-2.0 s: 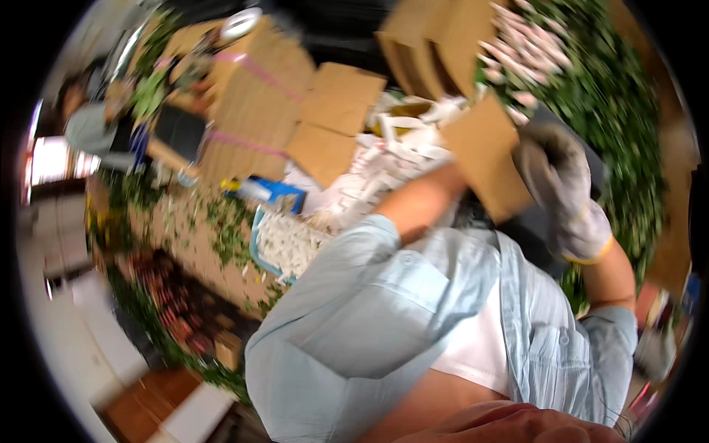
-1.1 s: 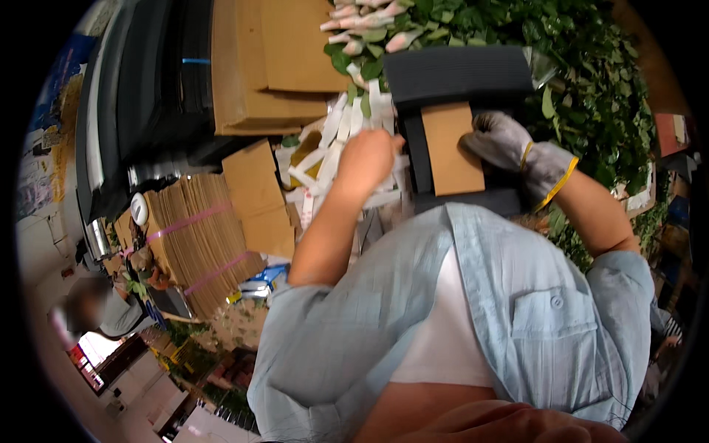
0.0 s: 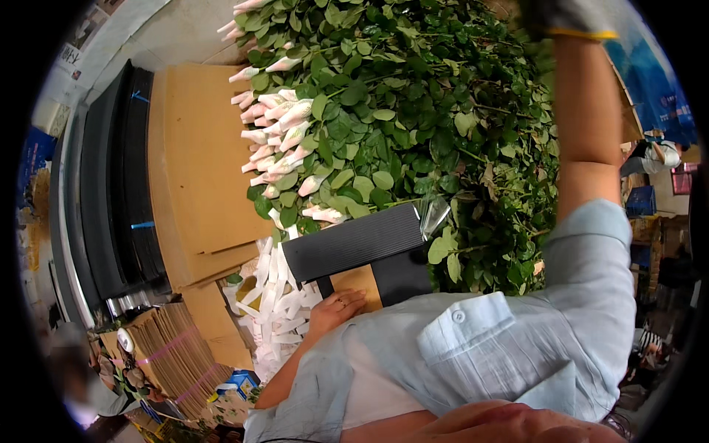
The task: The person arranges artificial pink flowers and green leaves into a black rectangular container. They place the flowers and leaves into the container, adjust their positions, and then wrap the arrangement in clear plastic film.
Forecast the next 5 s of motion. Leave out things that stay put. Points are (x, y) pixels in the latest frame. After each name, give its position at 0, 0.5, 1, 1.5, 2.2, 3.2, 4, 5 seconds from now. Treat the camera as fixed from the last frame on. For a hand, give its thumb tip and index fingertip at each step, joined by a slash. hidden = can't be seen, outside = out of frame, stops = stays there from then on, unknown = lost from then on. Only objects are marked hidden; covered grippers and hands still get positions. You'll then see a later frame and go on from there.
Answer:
bunch of pink roses: hidden (299, 65) (540, 7) (327, 99) hidden (315, 101) (606, 67) (382, 62)
left hand: (359, 309)/(365, 301) (357, 317)/(364, 308) (355, 313)/(363, 303) (358, 308)/(363, 298) (356, 306)/(365, 299) (356, 308)/(366, 296) (306, 112)/(305, 94) outside
right hand: outside (320, 68)/(312, 50) outside (341, 103)/(328, 91) unknown

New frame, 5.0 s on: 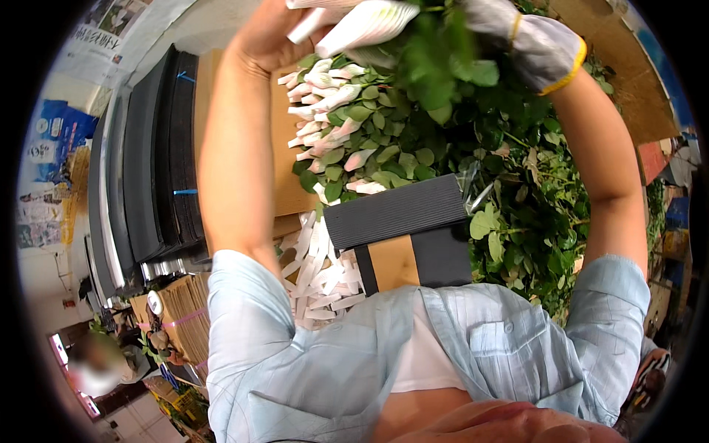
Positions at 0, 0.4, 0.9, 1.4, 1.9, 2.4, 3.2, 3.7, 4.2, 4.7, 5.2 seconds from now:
bunch of pink roses: (415, 39) (368, 19) (587, 18) (472, 25) (511, 14) (424, 60) (418, 96) hidden (398, 327) (379, 292) (384, 272)
white foam net sleeve: hidden hidden hidden hidden hidden hidden hidden hidden (415, 330) (330, 384) (304, 399)
white foam net sleeve: hidden hidden hidden hidden hidden hidden hidden hidden (386, 337) (375, 313) (366, 291)
left hand: outside (359, 35)/(364, 17) (340, 80)/(339, 64) (342, 87)/(345, 58) (349, 73)/(357, 66) (384, 32)/(395, 27) (377, 68)/(378, 50) (337, 278)/(331, 256) (303, 382)/(292, 375) (334, 390)/(331, 396) (302, 399)/(286, 399)
right hand: (427, 4)/outside outside outside (547, 47)/(540, 31) (541, 33)/(532, 16) (450, 45)/(435, 25) (438, 84)/(417, 56) (617, 216)/(607, 148) (387, 340)/(367, 296) (367, 286)/(342, 268) (374, 265)/(351, 244)

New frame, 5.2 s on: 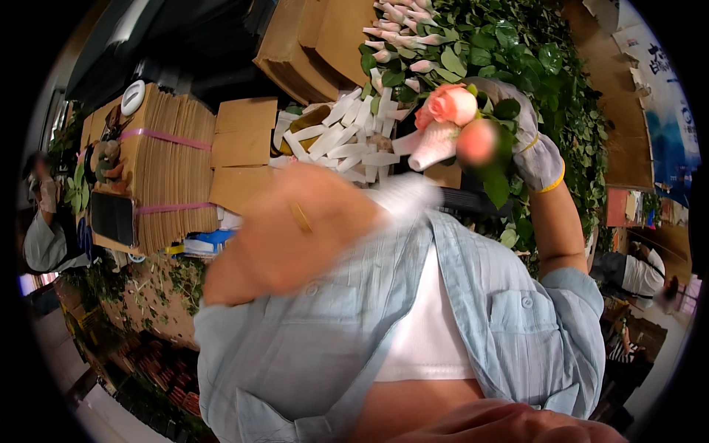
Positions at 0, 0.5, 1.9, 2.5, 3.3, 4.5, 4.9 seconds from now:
bunch of pink roses: (468, 127) (499, 134) (467, 151) (459, 149) (456, 157) (456, 156) (447, 157)
white foam net sleeve: (434, 145) (349, 185) hidden hidden hidden hidden hidden
left hand: (373, 219)/(381, 187) (331, 204)/(323, 184) (430, 187)/(440, 174) (432, 190)/(444, 180) (433, 176)/(445, 161) (430, 157)/(437, 140) (432, 161)/(440, 140)
right hand: (460, 118)/(451, 91) (477, 110)/(464, 91) (475, 176)/(472, 165) (464, 168)/(460, 157) (470, 142)/(474, 137) (481, 124)/(484, 119) (461, 132)/(465, 127)

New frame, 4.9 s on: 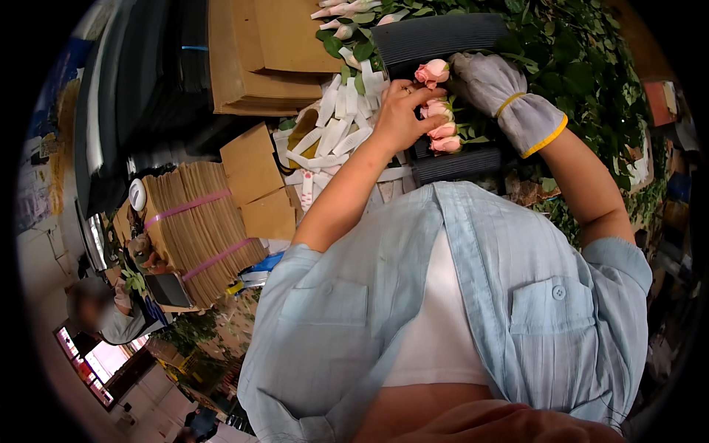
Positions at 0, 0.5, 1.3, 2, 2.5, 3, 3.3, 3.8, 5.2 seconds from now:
bunch of pink roses: (454, 111) (453, 116) (450, 109) (444, 92) (468, 121) (452, 110) (444, 64) (462, 99) (512, 131)
black corrugated wrapper with clear film: (445, 97) (445, 97) (445, 97) (445, 97) (445, 97) (445, 97) (445, 97) (445, 97) (447, 116)
small brown cardboard sheet: hidden hidden hidden hidden (237, 208) (237, 208) (241, 207) (503, 225) (460, 129)
left hand: (440, 121)/(440, 96) (440, 118)/(440, 94) (439, 136)/(431, 113) (450, 130)/(438, 103) (464, 131)/(456, 103) (449, 122)/(436, 99) (458, 121)/(447, 97) (451, 133)/(441, 100) (445, 145)/(441, 110)
right hand: (458, 78)/(461, 71) (444, 87)/(449, 77) (457, 111)/(458, 104) (440, 138)/(445, 128) (263, 160)/(255, 162) (336, 119)/(315, 119) (273, 174)/(255, 190) (591, 143)/(538, 89) (464, 83)/(456, 77)

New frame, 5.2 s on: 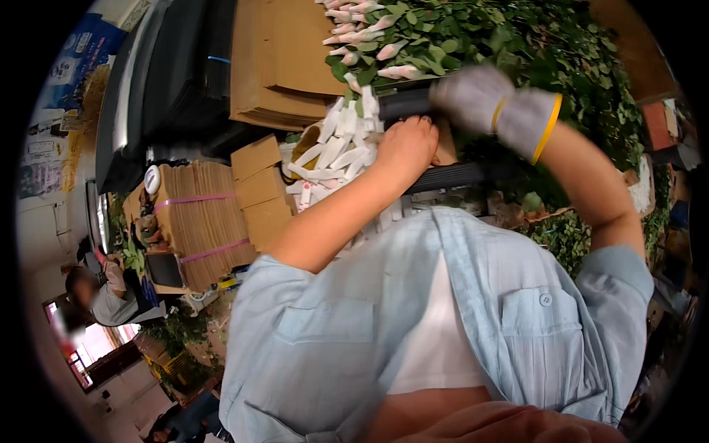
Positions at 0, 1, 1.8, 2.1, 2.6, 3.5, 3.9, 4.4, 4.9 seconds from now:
black corrugated wrapper with clear film: (432, 135) (437, 133) (434, 132) (432, 134) (425, 130) (417, 137) (417, 145) (409, 137) (415, 130)
grey metal stapler: hidden hidden hidden hidden (333, 233) (370, 209) (396, 193) (360, 144) (367, 127)
left hand: (431, 163)/(429, 131) (433, 178)/(421, 118) (376, 131)/(380, 124) (368, 209)/(361, 201) (350, 247)/(342, 226) (367, 227)/(360, 194) (376, 207)/(380, 180) (338, 155)/(350, 130) (343, 128)/(351, 108)
right hand: (448, 105)/(442, 100) (429, 126)/(430, 106) (427, 137)/(404, 106) (416, 125)/(409, 106) (416, 129)/(409, 109) (421, 123)/(403, 104) (420, 119)/(404, 99) (422, 124)/(402, 103) (422, 129)/(401, 107)

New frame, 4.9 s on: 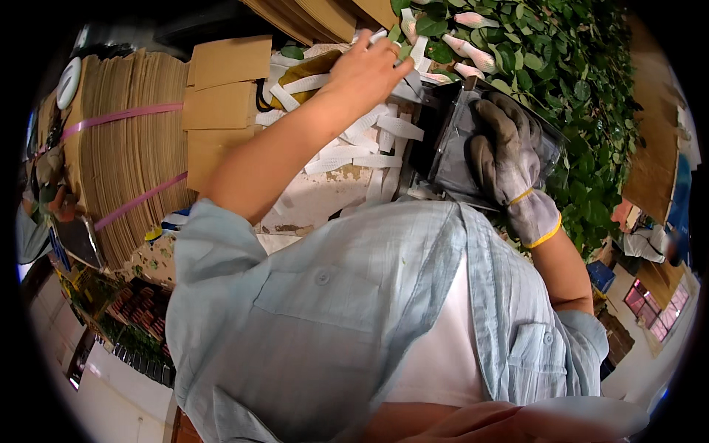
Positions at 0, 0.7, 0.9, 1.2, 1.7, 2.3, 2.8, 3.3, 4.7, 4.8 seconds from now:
bunch of pink roses: (548, 214) (548, 214) (548, 214) (548, 214) (548, 214) (548, 214) (548, 214) hidden (521, 176) (520, 173)
black corrugated wrapper with clear film: (487, 144) (508, 151) (490, 139) (491, 143) (489, 141) (489, 141) (489, 141) (489, 141) (447, 121) (444, 119)
grey metal stapler: (408, 86) (508, 134) (588, 169) (542, 186) (477, 183) (394, 183) hidden hidden hidden hidden
left hand: (375, 69)/(402, 53) (511, 163)/(505, 112) (499, 155)/(522, 123) (498, 146)/(523, 137) (460, 113)/(469, 83) (280, 239)/(270, 222) (294, 198)/(290, 184) (265, 221)/(250, 213) (505, 106)/(498, 100) (512, 94)/(506, 88)
right hand: (485, 139)/(484, 106) (527, 171)/(548, 124) (579, 200)/(593, 157) (553, 207)/(550, 179) (589, 208)/(591, 177) (392, 202)/(392, 196) (373, 228)/(370, 221) (186, 211)/(195, 187) (460, 238)/(454, 226) (456, 221)/(455, 208)

